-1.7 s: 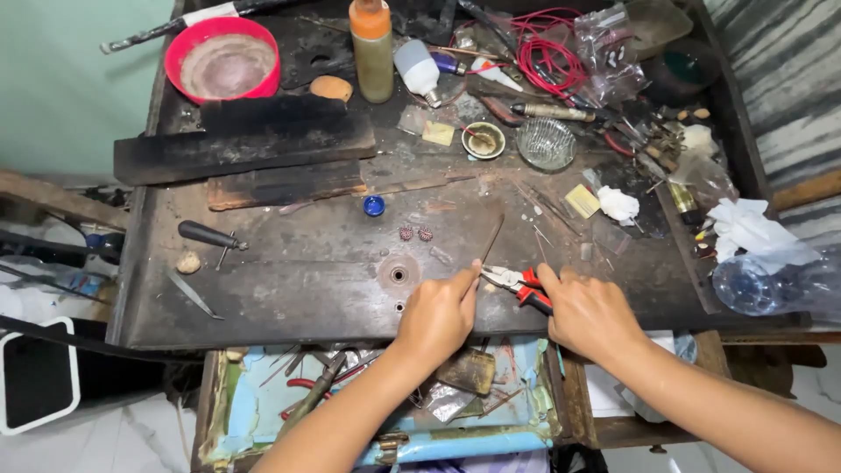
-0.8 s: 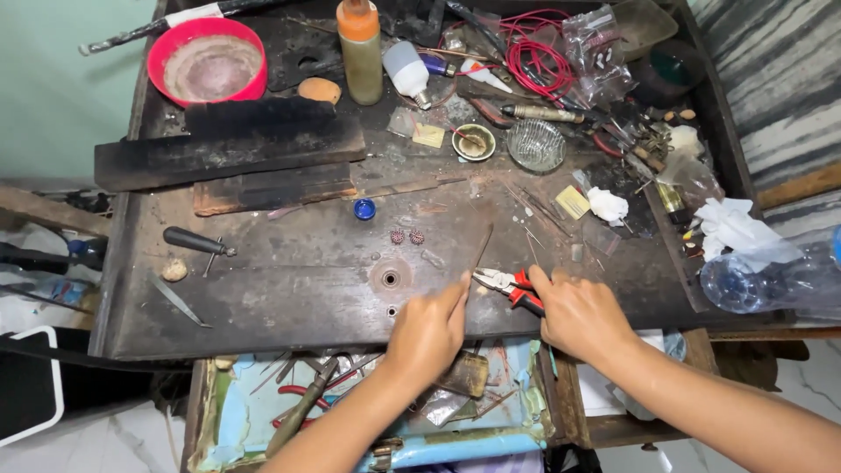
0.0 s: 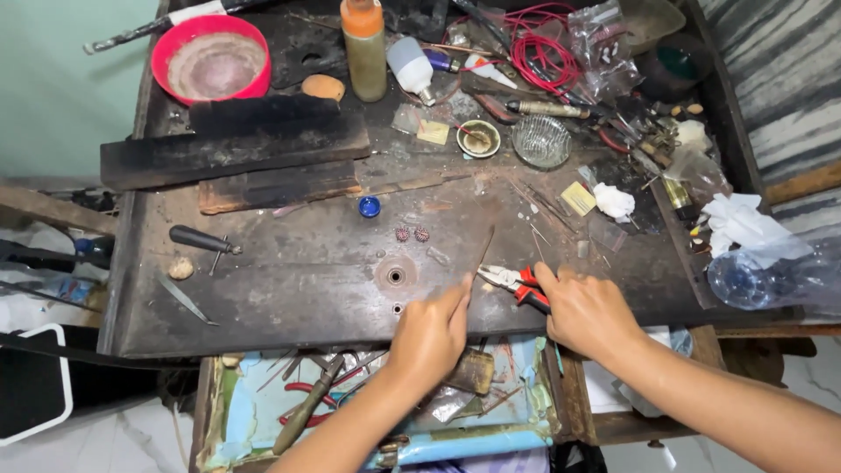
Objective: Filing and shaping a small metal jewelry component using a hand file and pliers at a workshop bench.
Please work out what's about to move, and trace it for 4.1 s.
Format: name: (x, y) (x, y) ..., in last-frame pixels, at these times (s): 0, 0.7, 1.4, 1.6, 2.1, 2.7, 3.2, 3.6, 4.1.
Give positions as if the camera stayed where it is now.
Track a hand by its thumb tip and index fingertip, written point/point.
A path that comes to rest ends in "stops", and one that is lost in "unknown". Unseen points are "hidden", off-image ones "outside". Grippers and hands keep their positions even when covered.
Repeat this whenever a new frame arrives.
flat metal hand file: (480, 258) (486, 241) (481, 253) (475, 268) (470, 280) (487, 240) (482, 254) (474, 257) (485, 250)
left hand: (467, 300)/(474, 287) (475, 280)/(480, 266) (470, 289)/(479, 304) (459, 310)/(470, 290) (457, 330)/(466, 315) (473, 277)/(479, 263) (466, 294)/(475, 283) (458, 300)/(466, 279) (478, 293)/(482, 277)

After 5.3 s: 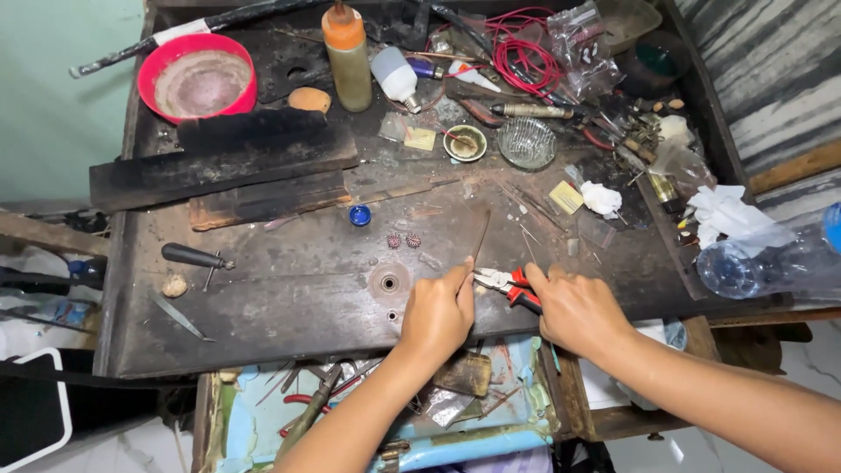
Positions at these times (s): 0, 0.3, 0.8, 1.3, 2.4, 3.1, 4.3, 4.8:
flat metal hand file: (478, 243) (469, 271) (476, 253) (477, 244) (468, 270) (469, 268) (480, 239) (479, 242)
left hand: (466, 281)/(473, 264) (454, 316)/(463, 301) (465, 291)/(472, 276) (471, 283)/(476, 269) (456, 308)/(464, 314) (458, 313)/(465, 299) (469, 275)/(476, 259) (470, 280)/(475, 270)

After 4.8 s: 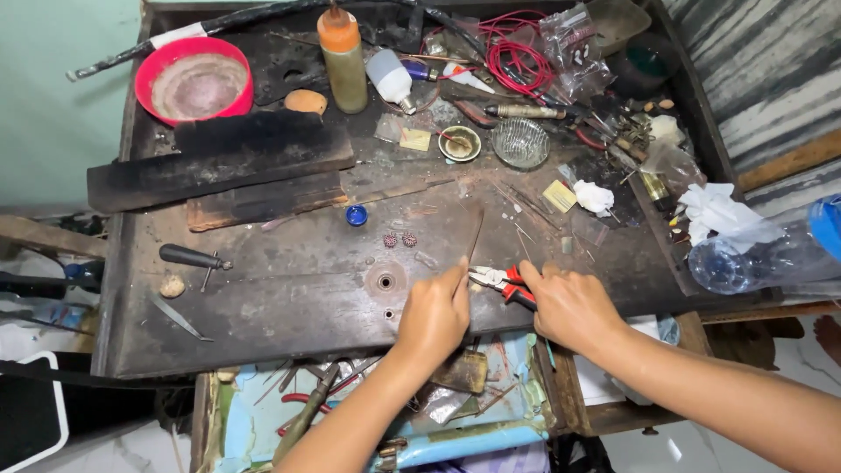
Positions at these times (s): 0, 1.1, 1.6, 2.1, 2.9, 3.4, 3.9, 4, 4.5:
flat metal hand file: (473, 242) (461, 280) (465, 268) (472, 246) (464, 274) (469, 254) (474, 243) (472, 246) (464, 271)
left hand: (465, 279)/(470, 269) (449, 327)/(455, 310) (455, 306)/(466, 306) (463, 284)/(467, 270) (452, 318)/(457, 305) (459, 287)/(462, 286) (461, 277)/(469, 264) (459, 285)/(467, 267) (454, 314)/(461, 299)

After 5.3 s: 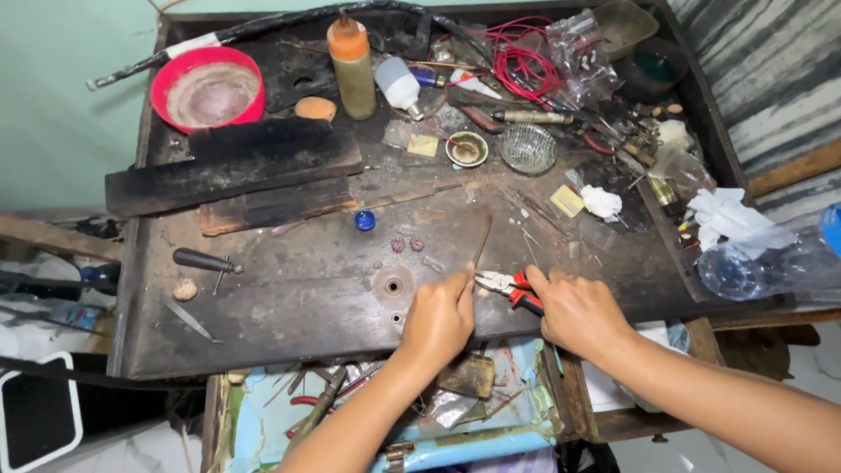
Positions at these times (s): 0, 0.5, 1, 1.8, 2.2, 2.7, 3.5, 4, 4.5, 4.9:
flat metal hand file: (478, 248) (478, 258) (470, 281) (478, 254) (482, 241) (480, 248) (479, 246) (481, 245) (481, 245) (478, 253)
left hand: (469, 287)/(475, 273) (465, 294)/(474, 289) (455, 330)/(461, 307) (469, 292)/(475, 281) (474, 276)/(478, 267) (468, 285)/(474, 268) (470, 282)/(475, 271) (470, 281)/(476, 271) (471, 282)/(475, 268) (465, 289)/(474, 275)

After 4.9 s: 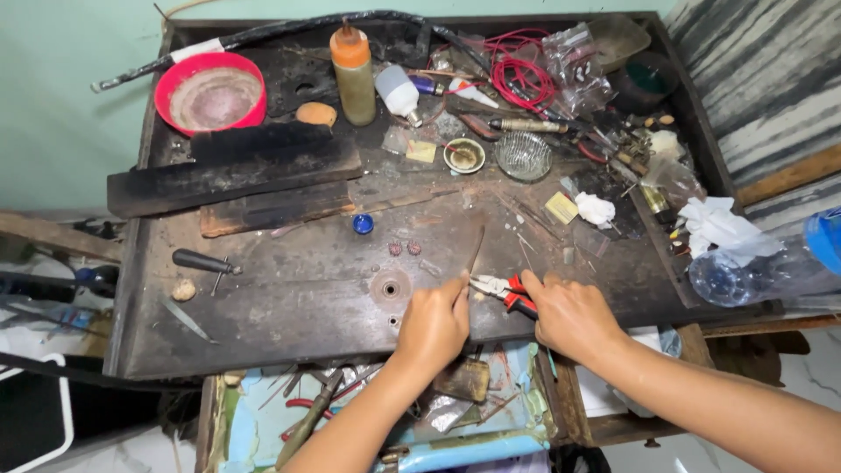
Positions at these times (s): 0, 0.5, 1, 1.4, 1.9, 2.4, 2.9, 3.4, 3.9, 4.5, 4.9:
flat metal hand file: (473, 258) (475, 255) (476, 250) (476, 251) (475, 251) (476, 250) (476, 250) (477, 251) (477, 254) (465, 286) (469, 278)
left hand: (460, 293)/(469, 279) (461, 288)/(471, 272) (466, 287)/(471, 277) (466, 285)/(472, 272) (464, 286)/(470, 273) (465, 284)/(472, 269) (466, 285)/(474, 270) (467, 286)/(472, 273) (466, 290)/(473, 278) (450, 335)/(458, 314) (457, 316)/(465, 308)

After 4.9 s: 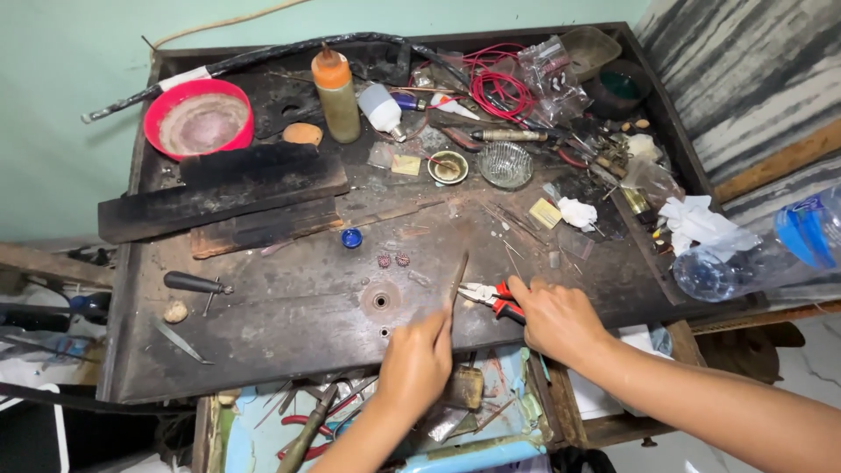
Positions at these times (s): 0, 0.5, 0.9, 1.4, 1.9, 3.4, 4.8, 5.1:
flat metal hand file: (456, 285) (453, 292) (456, 283) (452, 294) (449, 299) (457, 276) (461, 261) (459, 267)
left hand: (445, 323)/(453, 314) (440, 339)/(447, 319) (447, 326)/(453, 316) (439, 342)/(447, 328) (436, 350)/(442, 325) (450, 316)/(455, 305) (449, 301)/(456, 280) (450, 302)/(457, 285)

